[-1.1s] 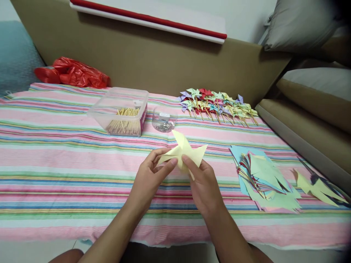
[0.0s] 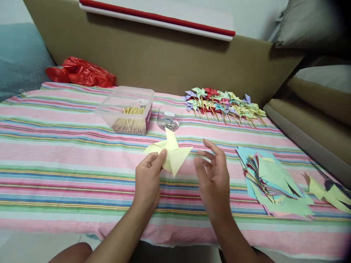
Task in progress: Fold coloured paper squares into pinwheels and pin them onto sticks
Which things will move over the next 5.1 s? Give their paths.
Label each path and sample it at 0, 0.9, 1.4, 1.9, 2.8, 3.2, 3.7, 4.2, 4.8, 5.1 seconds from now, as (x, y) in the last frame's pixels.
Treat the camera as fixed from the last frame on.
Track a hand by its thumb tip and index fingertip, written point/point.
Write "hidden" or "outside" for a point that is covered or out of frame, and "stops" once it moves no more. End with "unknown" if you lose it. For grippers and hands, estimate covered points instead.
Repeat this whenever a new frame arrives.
yellow paper pinwheel: (170, 152) (179, 153) (180, 154) (182, 154) (182, 157) (174, 158) (152, 154) (143, 153) (146, 158) (148, 159)
left hand: (167, 148)/(170, 156) (180, 156)/(178, 163) (181, 158)/(179, 165) (182, 158)/(180, 163) (181, 160)/(174, 172) (173, 159)/(164, 171) (150, 153)/(144, 167) (141, 152)/(130, 168) (143, 158)/(136, 173) (144, 159)/(139, 173)
right hand: (196, 158)/(197, 144) (186, 161)/(185, 161) (186, 160)/(185, 161) (185, 159)/(185, 161) (184, 162)/(181, 161) (182, 157)/(179, 158) (162, 167)/(164, 160) (163, 149)/(163, 145) (162, 124)/(164, 123) (165, 127)/(167, 125)

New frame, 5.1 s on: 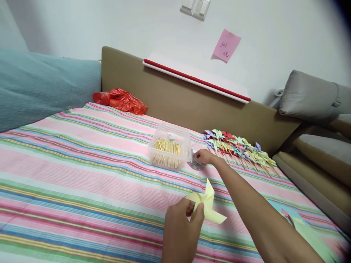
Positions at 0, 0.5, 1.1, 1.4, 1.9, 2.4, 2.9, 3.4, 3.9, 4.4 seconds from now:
yellow paper pinwheel: (206, 204) (207, 204) (209, 208) (209, 208) (221, 209) (230, 191) (239, 201) (244, 205) (248, 209) (252, 211)
small metal pin: hidden hidden hidden hidden hidden (259, 199) (243, 214) (245, 215) hidden hidden
left hand: (201, 203)/(197, 220) (203, 204)/(198, 220) (207, 209)/(189, 221) (210, 208)/(197, 218) (225, 212)/(211, 218) (230, 195)/(216, 204) (243, 205)/(228, 216) (248, 213)/(239, 220) (249, 218)/(245, 222) (251, 220)/(250, 221)
right hand: (193, 161)/(193, 159) (193, 158)/(193, 156) (250, 211)/(249, 216) (255, 233)/(245, 211) (257, 232)/(247, 213) (267, 203)/(258, 201) (247, 216)/(242, 217) (252, 219)/(246, 219) (255, 220)/(250, 220) (256, 218)/(261, 220)

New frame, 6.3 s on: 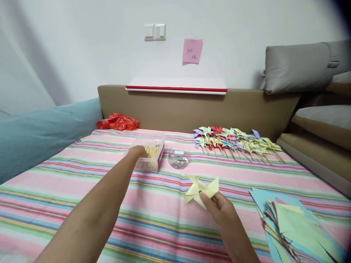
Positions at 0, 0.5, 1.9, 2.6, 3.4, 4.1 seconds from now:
yellow paper pinwheel: (201, 190) (199, 186) (192, 185) (179, 192) (176, 198) (187, 156)
small metal pin: (200, 191) (198, 187) hidden hidden hidden (187, 156)
wooden stick: hidden hidden (190, 178) (186, 184) (182, 194) (181, 174)
left hand: (148, 155)/(146, 153) (148, 142)/(145, 141) (188, 183)/(190, 192) (192, 193)/(192, 183) (179, 193)/(175, 199) (184, 177)/(187, 180)
right hand: (201, 190)/(198, 184) (200, 188)/(196, 180) (194, 186)/(191, 182) (196, 200)/(187, 189) (192, 198)/(184, 194) (200, 174)/(200, 173)

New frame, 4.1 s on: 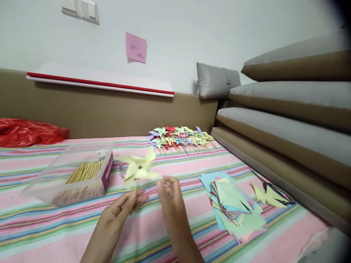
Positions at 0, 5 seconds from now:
right hand: (156, 185)/(157, 183) outside

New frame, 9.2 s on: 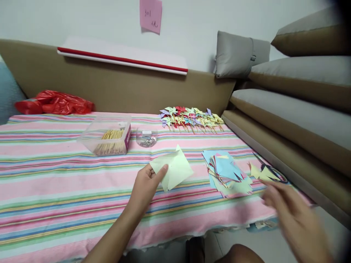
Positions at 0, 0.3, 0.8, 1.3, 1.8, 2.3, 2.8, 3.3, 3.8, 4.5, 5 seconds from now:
pale green paper square: (173, 169) (154, 165) (154, 167) (155, 163) (157, 164) (157, 165) (160, 169) (160, 169) (165, 161) (162, 162) (149, 162)
left hand: (170, 164)/(171, 164) (154, 161)/(153, 158) (152, 166)/(149, 159) (155, 167)/(156, 165) (159, 168)/(159, 166) (159, 169)/(158, 166) (160, 171)/(156, 167) (159, 172)/(156, 161) (164, 170)/(165, 163) (161, 169)/(162, 164) (147, 162)/(150, 168)
right hand: (261, 190)/(255, 181) (164, 174)/(156, 161) (163, 177)/(157, 178) (164, 172)/(160, 172) (164, 168)/(164, 169) (163, 170)/(165, 171) (163, 169)/(162, 164) (163, 170)/(161, 167) (168, 164)/(164, 160) (163, 167)/(161, 164) (168, 172)/(167, 160)

